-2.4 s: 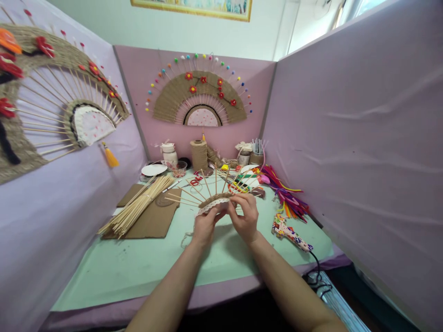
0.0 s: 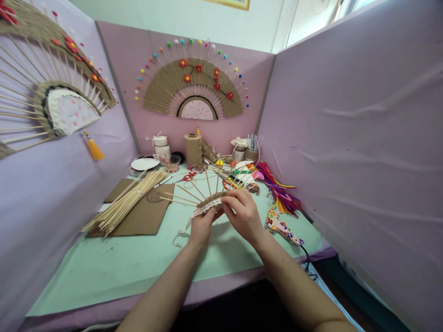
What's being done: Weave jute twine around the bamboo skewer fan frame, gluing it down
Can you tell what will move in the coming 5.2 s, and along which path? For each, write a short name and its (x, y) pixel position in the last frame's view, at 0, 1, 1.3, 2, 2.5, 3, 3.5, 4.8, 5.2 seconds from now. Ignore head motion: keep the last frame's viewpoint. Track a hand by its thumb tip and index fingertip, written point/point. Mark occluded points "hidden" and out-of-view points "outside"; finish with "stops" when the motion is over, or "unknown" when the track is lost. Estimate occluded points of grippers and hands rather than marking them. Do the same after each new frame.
small bamboo skewer fan frame: (211, 200) (215, 199) (219, 199) (223, 200) (224, 202) (226, 205) (222, 199) (227, 192) (225, 196)
white lace ribbon length: (182, 234) (183, 234) (185, 235) (188, 234) (188, 235) (188, 237) (188, 238) (198, 234) (203, 211)
left hand: (218, 203)/(219, 198) (209, 199)/(214, 199) (214, 204)/(219, 202) (225, 210)/(222, 202) (229, 215)/(226, 203) (236, 221)/(230, 203) (227, 213)/(223, 200) (189, 215)/(192, 229) (209, 208)/(206, 206)
right hand: (225, 201)/(219, 201) (229, 207)/(224, 201) (230, 200)/(227, 198) (240, 200)/(235, 198) (237, 203)/(234, 202) (242, 201)/(239, 204) (234, 210)/(231, 193) (231, 193)/(232, 191) (227, 197)/(227, 195)

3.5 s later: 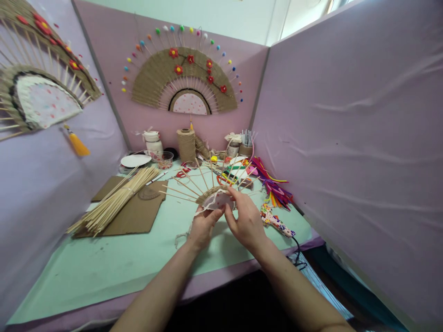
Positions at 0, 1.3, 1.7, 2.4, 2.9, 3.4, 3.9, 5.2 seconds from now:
small bamboo skewer fan frame: (216, 195) (221, 188) (219, 192) (219, 197) (222, 197) (222, 197) (222, 196) (212, 205)
white lace ribbon length: (182, 235) (192, 231) (197, 208) (194, 203) (199, 208) (200, 210) (201, 212) (183, 242)
left hand: (221, 209)/(217, 196) (182, 212)/(186, 226) (203, 205)/(200, 203) (189, 199)/(196, 198) (199, 209)/(204, 204) (200, 211)/(206, 206) (204, 214)/(208, 209) (211, 209)/(204, 203)
right hand: (228, 206)/(225, 189) (225, 189)/(226, 187) (221, 193)/(221, 191) (223, 197)/(223, 195) (225, 196)/(225, 195) (225, 197)/(226, 196) (224, 198)/(224, 196) (219, 212)/(216, 204)

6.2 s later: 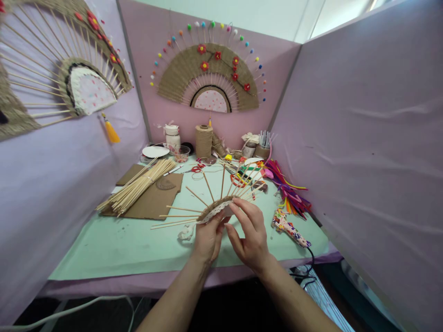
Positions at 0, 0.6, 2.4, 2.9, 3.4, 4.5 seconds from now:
small bamboo skewer fan frame: (217, 207) (217, 206) (216, 208) (218, 206) hidden (226, 176)
white lace ribbon length: (186, 233) (186, 233) (190, 241) (189, 238) hidden (206, 192)
left hand: (223, 210)/(222, 203) (226, 210)/(225, 204) (230, 213)/(229, 211) unknown
right hand: (230, 223)/(228, 204) (225, 222)/(222, 205) (213, 228)/(214, 211) (210, 228)/(210, 217) (219, 228)/(215, 223) (235, 176)/(235, 176)

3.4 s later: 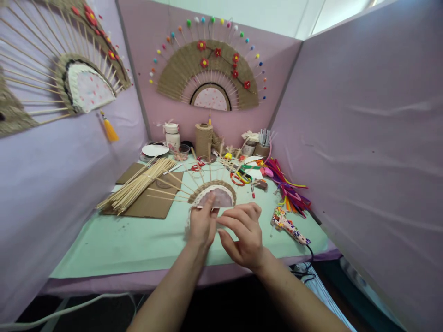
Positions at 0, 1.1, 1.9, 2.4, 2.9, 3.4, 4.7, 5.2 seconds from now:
small bamboo skewer fan frame: hidden (226, 175) (226, 177) (224, 178) (224, 178) (223, 178) (217, 186) (218, 185)
white lace ribbon length: hidden (206, 191) (206, 189) (204, 190) (204, 190) (203, 189) (205, 206) (208, 209)
right hand: (219, 227)/(216, 222) (235, 175)/(235, 176) (235, 179)/(234, 179) (234, 180)/(234, 180) (233, 181)/(231, 181) (232, 181)/(231, 182) (223, 186)/(222, 183) (227, 182)/(225, 182)

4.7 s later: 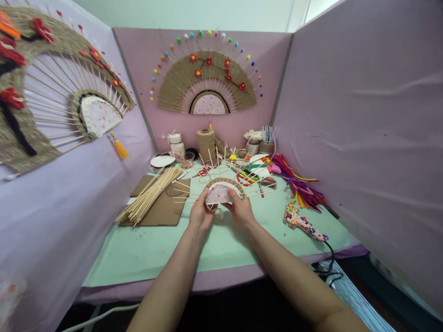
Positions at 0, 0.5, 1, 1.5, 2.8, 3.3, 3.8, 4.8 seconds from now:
small bamboo skewer fan frame: (223, 189) (225, 187) (226, 191) (229, 199) stops
scissors with red and yellow handles: (242, 177) (242, 177) (242, 177) (242, 177) (242, 176) (256, 160) (261, 178) (230, 193)
left hand: (208, 188)/(210, 187) (208, 190)/(214, 190) (217, 215)/(209, 203) (213, 213)/(215, 209) (213, 211)/(216, 211) stops
right hand: (228, 188)/(227, 185) (232, 184)/(231, 184) (232, 190)/(232, 190) (236, 221)/(234, 220) (233, 163)/(235, 163) (249, 163)/(252, 165) (269, 185)/(266, 176) (239, 190)/(236, 190)

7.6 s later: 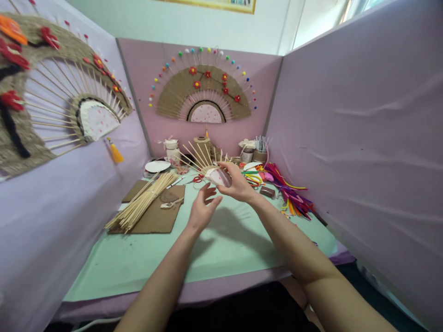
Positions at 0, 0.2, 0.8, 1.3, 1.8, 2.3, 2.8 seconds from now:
small bamboo skewer fan frame: (215, 172) (209, 173) (229, 160) (228, 176) (224, 180) (230, 185) (234, 188)
floral patterned hot glue gun: (292, 229) (292, 229) (292, 229) (292, 229) (292, 226) (273, 218) (259, 214)
left hand: (218, 193)/(213, 183) (219, 177)/(215, 171) (223, 172)/(223, 157) (220, 186)/(222, 174) (218, 188)/(222, 177) (222, 193)/(228, 179) (227, 194)/(233, 181)
right hand: (220, 186)/(216, 165) (213, 188)/(213, 163) (229, 174)/(234, 170) (239, 181)/(233, 181) (290, 234)/(290, 221) (266, 229)/(260, 224) (251, 221)/(248, 214)

